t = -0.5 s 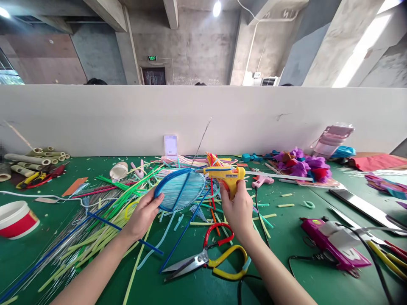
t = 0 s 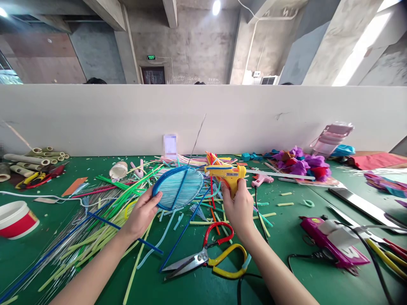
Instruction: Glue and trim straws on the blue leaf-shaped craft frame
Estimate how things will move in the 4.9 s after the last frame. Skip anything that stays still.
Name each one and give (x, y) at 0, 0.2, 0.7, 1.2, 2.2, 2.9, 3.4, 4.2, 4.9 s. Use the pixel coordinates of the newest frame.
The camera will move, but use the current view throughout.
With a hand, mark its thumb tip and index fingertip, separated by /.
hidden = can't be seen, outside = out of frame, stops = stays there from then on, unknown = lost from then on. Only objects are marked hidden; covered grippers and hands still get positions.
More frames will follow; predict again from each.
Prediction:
blue leaf-shaped craft frame: (178, 188) (177, 188) (175, 185) (173, 183) (166, 179) (154, 174) (138, 168) (141, 172) (149, 175)
yellow hot glue gun: (230, 175) (230, 175) (230, 175) (230, 175) (222, 179) (223, 179) (204, 168) (188, 182) (195, 188)
dark blue pipe-cleaner straw: (187, 226) (187, 226) (187, 226) (187, 226) (187, 226) (187, 226) (187, 226) (187, 226) (196, 171)
left hand: (162, 192)/(164, 178) (162, 191)/(163, 177) (160, 189)/(162, 176) (157, 186)/(157, 173) (149, 182)/(150, 170) (138, 180)/(141, 171) (124, 178)/(129, 168) (126, 180)/(130, 171) (134, 182)/(134, 172)
right hand: (225, 184)/(229, 187) (225, 183)/(230, 187) (226, 183)/(230, 185) (226, 183)/(230, 186) (216, 187)/(226, 189) (220, 185)/(229, 182) (202, 173)/(209, 175) (191, 189)/(196, 183) (191, 177)/(192, 176)

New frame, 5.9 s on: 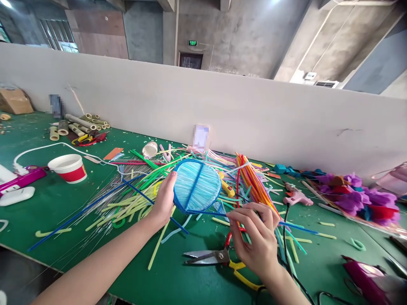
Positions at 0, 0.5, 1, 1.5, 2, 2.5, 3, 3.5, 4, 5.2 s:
blue leaf-shaped craft frame: (196, 186) (195, 186) (196, 182) (203, 183) (199, 177) (199, 176) (203, 180) (208, 186) stops
dark blue pipe-cleaner straw: (248, 218) (249, 219) (255, 219) (258, 220) (259, 222) (257, 221) (257, 215) (253, 208) (255, 209) (249, 210)
left hand: (175, 174)/(177, 168) (177, 172)/(179, 170) (186, 179)/(177, 164) (193, 186)/(192, 170) (193, 200)/(184, 169) (195, 195)/(182, 167) (196, 198)/(185, 167) (199, 202)/(191, 171) (200, 204)/(193, 172) (207, 203)/(192, 171)
right hand: (233, 220)/(228, 216) (233, 218)/(227, 218) (235, 219)/(228, 215) (234, 219)/(225, 213) (236, 219)/(229, 213) (233, 221)/(227, 214) (241, 215)/(227, 212) (241, 212)/(228, 212) (241, 212)/(227, 211) (238, 215)/(224, 211)

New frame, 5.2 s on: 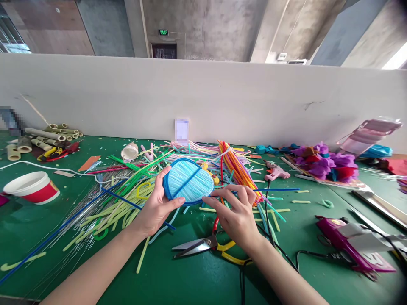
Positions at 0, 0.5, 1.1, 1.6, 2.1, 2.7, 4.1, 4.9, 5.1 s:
blue leaf-shaped craft frame: (188, 181) (188, 181) (188, 180) (189, 180) (188, 180) (188, 180) (183, 174) (185, 176) (186, 177)
dark blue pipe-cleaner straw: (229, 194) (230, 195) (223, 191) (224, 192) (225, 192) (221, 196) (211, 194) stops
left hand: (185, 196)/(170, 167) (186, 196)/(170, 167) (178, 194)/(167, 164) (180, 195)/(168, 165) (179, 196)/(168, 165) (173, 187)/(167, 163) (171, 185)/(163, 161) (171, 179)/(173, 168) (176, 181)/(180, 174)
right hand: (219, 200)/(204, 199) (217, 200)/(203, 198) (231, 195)/(215, 196) (224, 195)/(211, 196) (224, 194)/(211, 194) (221, 198)/(206, 197) (225, 201)/(207, 192) (221, 199)/(204, 194) (219, 199)/(204, 195)

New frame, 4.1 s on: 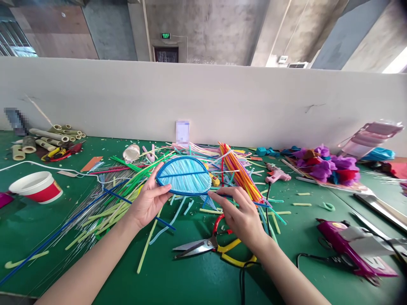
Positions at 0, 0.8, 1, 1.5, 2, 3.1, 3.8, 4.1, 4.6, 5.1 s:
dark blue pipe-cleaner straw: (212, 196) (212, 196) (212, 197) (212, 198) (210, 197) (210, 197) (209, 200) (210, 201) (211, 199) (205, 177)
left hand: (172, 186)/(164, 162) (172, 180)/(174, 169) (177, 182)/(181, 175) (181, 189)/(181, 183) (185, 192)/(183, 178) (184, 194)/(182, 182) (180, 193)/(182, 176) (181, 193)/(182, 175) (181, 193)/(182, 175) (167, 182)/(172, 174)
right hand: (226, 202)/(208, 194) (221, 201)/(205, 195) (220, 201)/(205, 196) (220, 198)/(205, 196) (218, 200)/(203, 197) (226, 195)/(217, 194) (225, 198)/(214, 199) (225, 198)/(215, 201) (223, 197)/(216, 197) (228, 200)/(234, 208)

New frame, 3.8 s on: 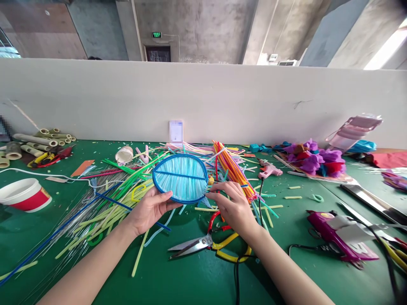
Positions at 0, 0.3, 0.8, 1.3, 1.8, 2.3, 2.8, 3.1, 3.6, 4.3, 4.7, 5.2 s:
blue leaf-shaped craft frame: (181, 179) (182, 179) (182, 179) (176, 172) (182, 178) (182, 177) (182, 177) (183, 178) (183, 177) (172, 167) (159, 159) (155, 161)
yellow hot glue gun: (211, 180) (211, 180) (211, 180) (211, 180) (211, 180) (211, 180) (211, 180) (211, 180) (211, 180) (211, 180) (211, 180) (212, 157)
dark blue pipe-cleaner straw: (203, 198) (204, 199) (204, 198) (198, 175) (211, 187) (209, 189) (209, 193) (210, 194) (210, 196) (200, 184) (188, 173) (187, 170)
left hand: (174, 193)/(175, 176) (174, 193)/(175, 175) (174, 193)/(175, 175) (160, 183)/(166, 174) (163, 188)/(167, 181) (166, 191)/(169, 176) (171, 194)/(173, 175) (172, 195)/(174, 177) (173, 197)/(175, 184) (166, 190)/(167, 173) (159, 182)/(159, 167) (152, 182)/(155, 166)
right hand: (218, 196)/(207, 197) (218, 195)/(209, 199) (216, 195)/(209, 195) (220, 198)/(226, 205) (219, 186)/(216, 183) (216, 187)/(215, 193) (215, 187)/(214, 191) (215, 187)/(214, 190) (213, 188)/(214, 191) (216, 191)/(213, 186) (196, 179)/(206, 173) (212, 167)/(217, 160)

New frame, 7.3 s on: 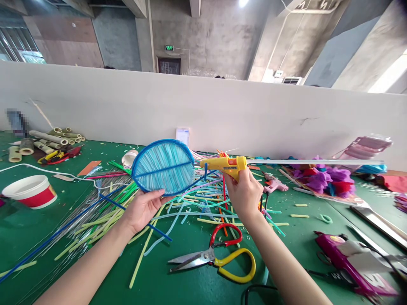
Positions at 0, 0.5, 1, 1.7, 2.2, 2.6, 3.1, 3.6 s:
blue leaf-shaped craft frame: (163, 168) (163, 167) (162, 167) (157, 164) (152, 161) (162, 168) (164, 169) (165, 170)
yellow hot glue gun: (228, 165) (228, 165) (227, 167) (250, 157) (214, 181) (211, 186) stops
dark blue pipe-cleaner straw: (191, 185) (192, 184) (190, 184) (190, 176) (182, 172) (195, 183) stops
left hand: (165, 190)/(163, 170) (165, 189)/(163, 171) (164, 189)/(162, 171) (160, 187)/(159, 171) (157, 183)/(155, 169) (165, 190)/(162, 171) stops
right hand: (227, 171)/(232, 170) (229, 172)/(232, 173) (228, 173)/(231, 174) (234, 164)/(249, 159) (215, 185)/(223, 188) (219, 166)/(217, 172) (217, 160)/(216, 168) (213, 158)/(214, 167)

